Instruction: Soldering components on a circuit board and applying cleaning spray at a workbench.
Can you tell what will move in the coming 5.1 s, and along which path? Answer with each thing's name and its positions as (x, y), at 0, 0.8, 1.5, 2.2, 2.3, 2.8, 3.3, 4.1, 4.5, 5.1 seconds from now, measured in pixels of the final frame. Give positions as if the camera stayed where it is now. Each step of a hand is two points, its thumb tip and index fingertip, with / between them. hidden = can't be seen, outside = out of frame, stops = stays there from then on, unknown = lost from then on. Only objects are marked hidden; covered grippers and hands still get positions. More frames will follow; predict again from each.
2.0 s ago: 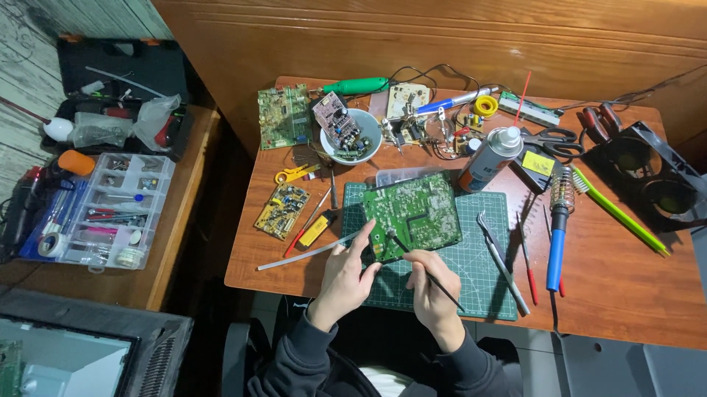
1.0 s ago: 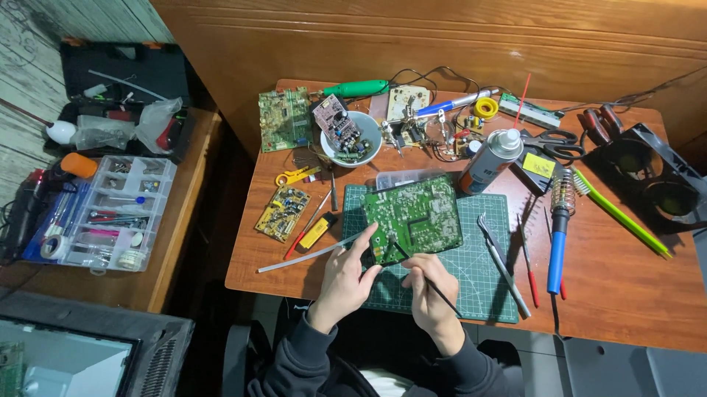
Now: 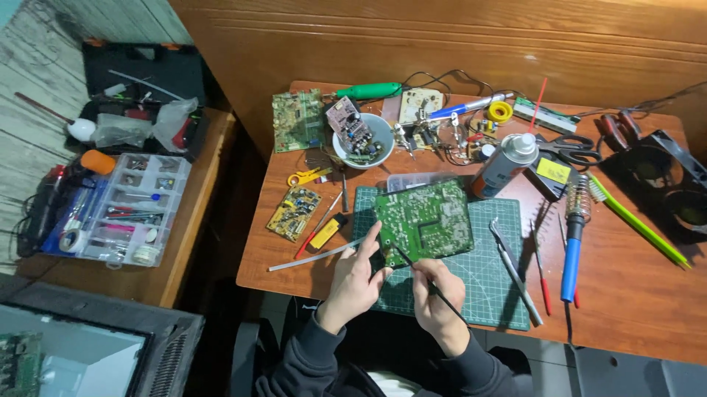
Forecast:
right hand: (420, 272)/(415, 266) (412, 268)/(404, 261) (415, 270)/(406, 265) (415, 273)/(406, 270) (416, 274)/(407, 275) (412, 273)/(403, 270) (415, 271)/(406, 270) (416, 271)/(407, 283) stops

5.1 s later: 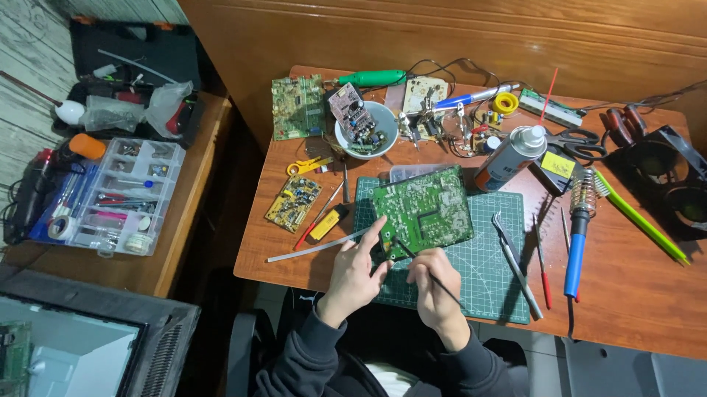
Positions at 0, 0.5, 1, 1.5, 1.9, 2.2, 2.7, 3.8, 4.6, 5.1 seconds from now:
thin black brush: (429, 273) (419, 285) (415, 288) (428, 281) (432, 280) (434, 276) (436, 278) (453, 278) (453, 280) (447, 278)
right hand: (420, 267)/(409, 275) (408, 274)/(402, 276) (402, 278)/(399, 280) (418, 271)/(407, 273) (424, 271)/(410, 272) (429, 270)/(414, 269) (432, 269)/(414, 271) (451, 266)/(428, 268) (451, 271)/(429, 282) (444, 269)/(427, 282)

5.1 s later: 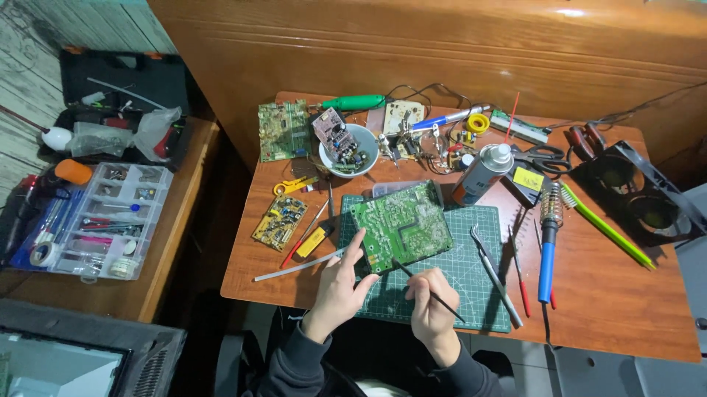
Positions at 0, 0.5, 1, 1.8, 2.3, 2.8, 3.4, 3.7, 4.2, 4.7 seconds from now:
thin black brush: (428, 290) (441, 283) (438, 292) (438, 299) (431, 292) (433, 288) (422, 301) (427, 296) (421, 301) (425, 304)
right hand: (424, 281)/(409, 295) (434, 272)/(417, 282) (436, 285)/(418, 298) (433, 291)/(418, 295) (422, 286)/(411, 287) (427, 279)/(417, 284) (410, 296)/(405, 296) (421, 287)/(410, 289) (411, 286)/(403, 286) (415, 293)/(406, 291)

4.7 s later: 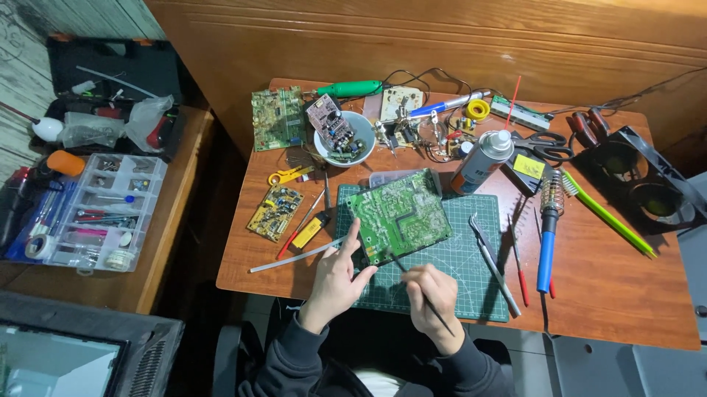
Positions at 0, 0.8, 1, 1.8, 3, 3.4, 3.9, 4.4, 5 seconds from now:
thin black brush: (422, 294) (418, 276) (407, 281) (447, 268) (441, 274) (450, 277) (449, 272) (458, 274) (456, 277)
left hand: (375, 271)/(356, 221) (353, 233)/(337, 202) (358, 207)/(345, 174) (369, 240)/(368, 212) (384, 256)/(369, 215) (380, 256)/(368, 216) (374, 258)/(355, 215) (369, 256)/(347, 211) (367, 255)/(348, 212)
right hand: (413, 284)/(403, 281) (408, 270)/(405, 264) (399, 278)/(393, 274) (441, 267)/(434, 251) (435, 271)/(422, 263) (450, 273)/(432, 275) (446, 264)/(424, 264) (464, 266)/(434, 269) (459, 269)/(432, 271)

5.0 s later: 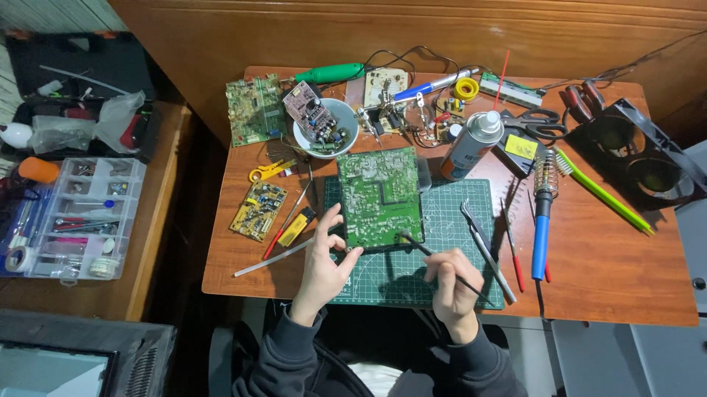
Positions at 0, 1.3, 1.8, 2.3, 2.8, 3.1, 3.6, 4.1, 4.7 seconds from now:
thin black brush: (446, 269) (448, 274) (456, 278) (453, 275) (461, 275) (454, 270) (467, 265) (451, 255) (458, 273)
left hand: (356, 249)/(333, 206) (357, 248)/(338, 207) (358, 247)/(336, 204) (358, 246)/(339, 206) (359, 246)/(350, 216) (361, 246)/(355, 220) (361, 250)/(356, 220) (364, 252)/(353, 215) (364, 253)/(351, 216)
right hand: (449, 260)/(422, 263) (450, 268)/(425, 269) (459, 271)/(432, 271) (459, 269)/(433, 275) (466, 271)/(437, 269) (457, 266)/(431, 266) (468, 260)/(446, 254) (446, 247)/(433, 241) (463, 270)/(434, 264)

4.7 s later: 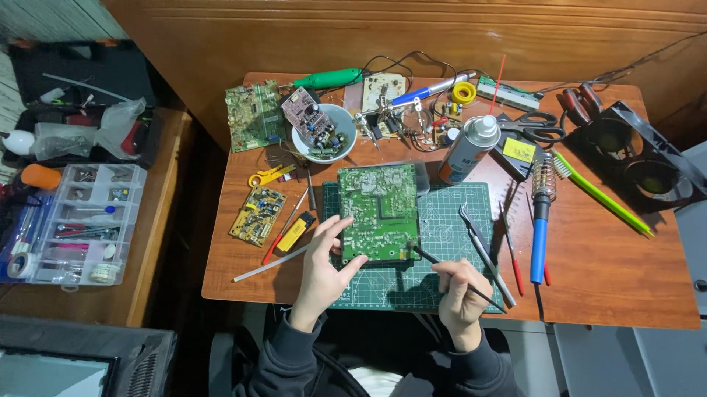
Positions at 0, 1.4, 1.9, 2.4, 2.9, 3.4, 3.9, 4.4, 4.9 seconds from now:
thin black brush: (456, 278) (465, 270) (469, 278) (451, 269) (467, 277) (461, 278) (470, 279) (466, 266) (464, 271)
right hand: (461, 275)/(433, 268) (465, 267)/(449, 259) (470, 277)/(452, 275) (454, 268)/(435, 271) (466, 275)/(447, 276) (458, 273)/(441, 279) (466, 272)/(449, 269) (469, 267)/(455, 261) (462, 265)/(445, 265)

